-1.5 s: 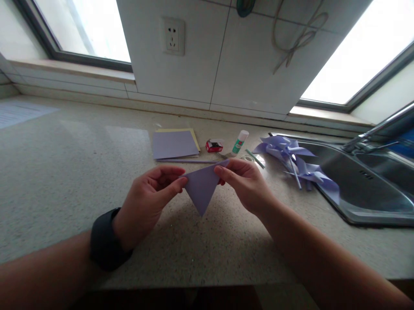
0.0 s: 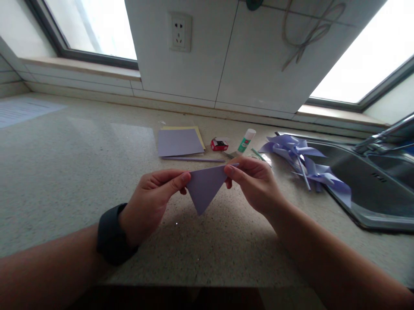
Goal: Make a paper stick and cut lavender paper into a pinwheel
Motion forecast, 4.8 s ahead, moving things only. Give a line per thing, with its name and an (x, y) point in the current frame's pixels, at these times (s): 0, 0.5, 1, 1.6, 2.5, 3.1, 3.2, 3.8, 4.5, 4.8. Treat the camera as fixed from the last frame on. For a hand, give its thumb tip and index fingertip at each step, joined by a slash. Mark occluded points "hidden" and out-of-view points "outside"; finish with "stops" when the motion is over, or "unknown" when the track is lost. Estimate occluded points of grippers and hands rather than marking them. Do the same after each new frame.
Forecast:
folded lavender paper triangle: (204, 185) (205, 186) (204, 187) (200, 203) (202, 192) (201, 179) (201, 179) (202, 189) (220, 194) (219, 200)
left hand: (191, 176)/(193, 177) (189, 177)/(192, 178) (190, 176)/(192, 177) (196, 184)/(197, 192) (199, 180)/(201, 184) (187, 175)/(191, 175) (187, 175)/(191, 173) (197, 180)/(196, 184) (205, 190)/(205, 199) (206, 193)/(206, 204)
right hand: (223, 169)/(224, 177) (225, 168)/(225, 177) (227, 167)/(227, 178) (209, 187)/(213, 194) (215, 177)/(218, 184) (223, 173)/(223, 173) (223, 172)/(223, 174) (218, 183)/(219, 189) (220, 176)/(224, 187) (214, 180)/(220, 188)

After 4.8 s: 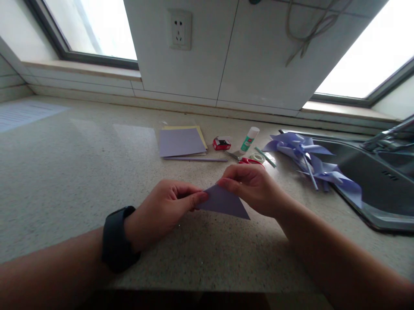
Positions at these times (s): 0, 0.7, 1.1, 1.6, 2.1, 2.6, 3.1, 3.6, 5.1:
folded lavender paper triangle: (223, 201) (234, 180) (230, 184) (225, 197) (228, 217) (224, 207) (225, 200) (220, 185) (210, 188)
left hand: (209, 194)/(209, 205) (186, 164)/(190, 171) (199, 179)/(199, 180) (207, 191)/(207, 192) (207, 199)/(205, 206) (207, 192)/(200, 202) (204, 186)/(198, 196) (200, 180)/(197, 189) (203, 197)/(209, 197)
right hand: (218, 181)/(224, 189) (237, 157)/(241, 170) (232, 162)/(237, 174) (222, 178)/(227, 183) (209, 197)/(210, 202) (219, 187)/(227, 195) (224, 179)/(232, 187) (222, 176)/(232, 185) (219, 195)/(219, 197)

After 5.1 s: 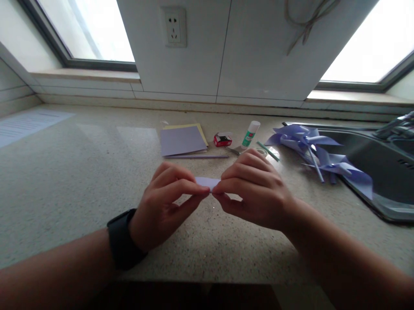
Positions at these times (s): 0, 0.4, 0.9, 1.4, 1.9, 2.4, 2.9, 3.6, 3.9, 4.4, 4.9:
folded lavender paper triangle: (209, 183) (210, 180) (211, 174) (210, 174) (209, 162) (205, 164) (203, 167) (200, 164) (195, 162) (201, 166) (202, 167)
left hand: (202, 193)/(208, 192) (195, 187)/(197, 192) (192, 180)/(191, 185) (191, 180)/(191, 184) (193, 167)/(191, 167) (204, 177)/(202, 187) (210, 190)/(206, 198) (209, 186)/(205, 195) (207, 184)/(202, 193) (209, 189)/(208, 197) (208, 190)/(206, 198)
right hand: (218, 191)/(218, 193) (231, 181)/(231, 186) (241, 173)/(243, 179) (247, 171)/(250, 175) (223, 176)/(221, 169) (221, 176)/(224, 180) (221, 172)/(224, 177) (224, 165)/(232, 173) (230, 159)/(232, 167) (216, 182)/(225, 196) (237, 164)/(243, 184)

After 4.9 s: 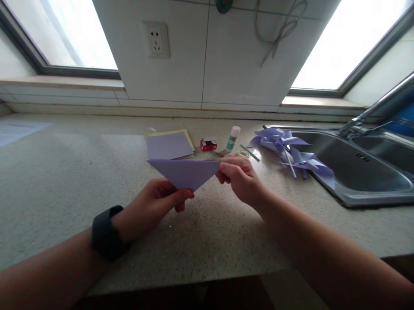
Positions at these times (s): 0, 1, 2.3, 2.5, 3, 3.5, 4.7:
folded lavender paper triangle: (186, 171) (188, 172) (169, 177) (171, 177) (169, 172) (170, 175) (175, 178)
red-handled scissors: (226, 159) (226, 159) (230, 160) (231, 161) (230, 155) (227, 175) (239, 179)
left hand: (192, 193)/(191, 201) (186, 187)/(189, 190) (164, 170)/(171, 162) (166, 169)/(177, 166) (166, 166)/(177, 178) (167, 167)/(176, 178) (178, 180)/(174, 171)
right hand: (217, 167)/(223, 184) (211, 177)/(207, 174) (234, 165)/(237, 166) (235, 167)/(241, 170) (239, 169)/(232, 171) (244, 170)/(241, 194) (262, 168)/(238, 194)

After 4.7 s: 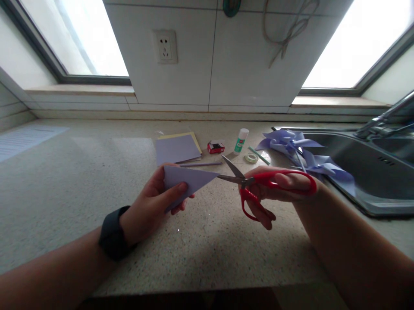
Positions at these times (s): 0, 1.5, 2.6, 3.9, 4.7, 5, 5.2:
folded lavender paper triangle: (184, 182) (191, 196) (192, 198) (195, 201) (195, 204) stops
red-handled scissors: (252, 185) (254, 196) (254, 198) (249, 201) (246, 204) stops
left hand: (187, 184)/(183, 175) (195, 201)/(201, 207) (195, 204)/(201, 210) (198, 208)/(202, 214) (199, 212)/(204, 219) stops
right hand: (276, 173)/(249, 201) (287, 203)/(262, 214) (279, 205)/(266, 212) (272, 209)/(261, 214) (266, 210)/(258, 216) stops

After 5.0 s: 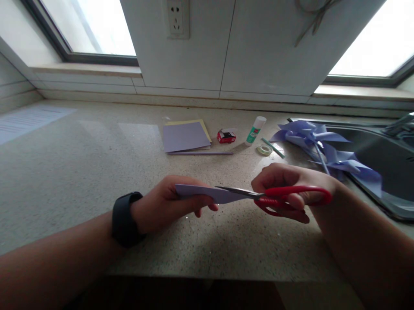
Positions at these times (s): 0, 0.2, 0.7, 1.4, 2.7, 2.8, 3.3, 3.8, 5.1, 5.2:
folded lavender paper triangle: (208, 194) (208, 194) (209, 195) (212, 199) (214, 203) (215, 203) (216, 204) (215, 201) (215, 190) (213, 192)
red-handled scissors: (265, 196) (264, 196) (263, 196) (262, 202) (259, 205) (260, 206) (257, 208) (257, 207) (266, 198) (263, 199)
left hand: (212, 202)/(219, 209) (213, 202)/(218, 209) (213, 202)/(219, 210) (213, 206)/(217, 215) (212, 209)/(220, 217) (213, 210)/(221, 218) (214, 210)/(222, 216) (215, 207)/(223, 212) (211, 195)/(225, 189) (211, 195)/(224, 187)
right hand: (298, 206)/(279, 211) (295, 205)/(279, 212) (291, 207)/(273, 211) (282, 223)/(267, 212) (265, 229)/(261, 217) (264, 228)/(261, 219) (263, 232)/(258, 220) (262, 229)/(258, 219) (286, 223)/(266, 207) (284, 224)/(265, 207)

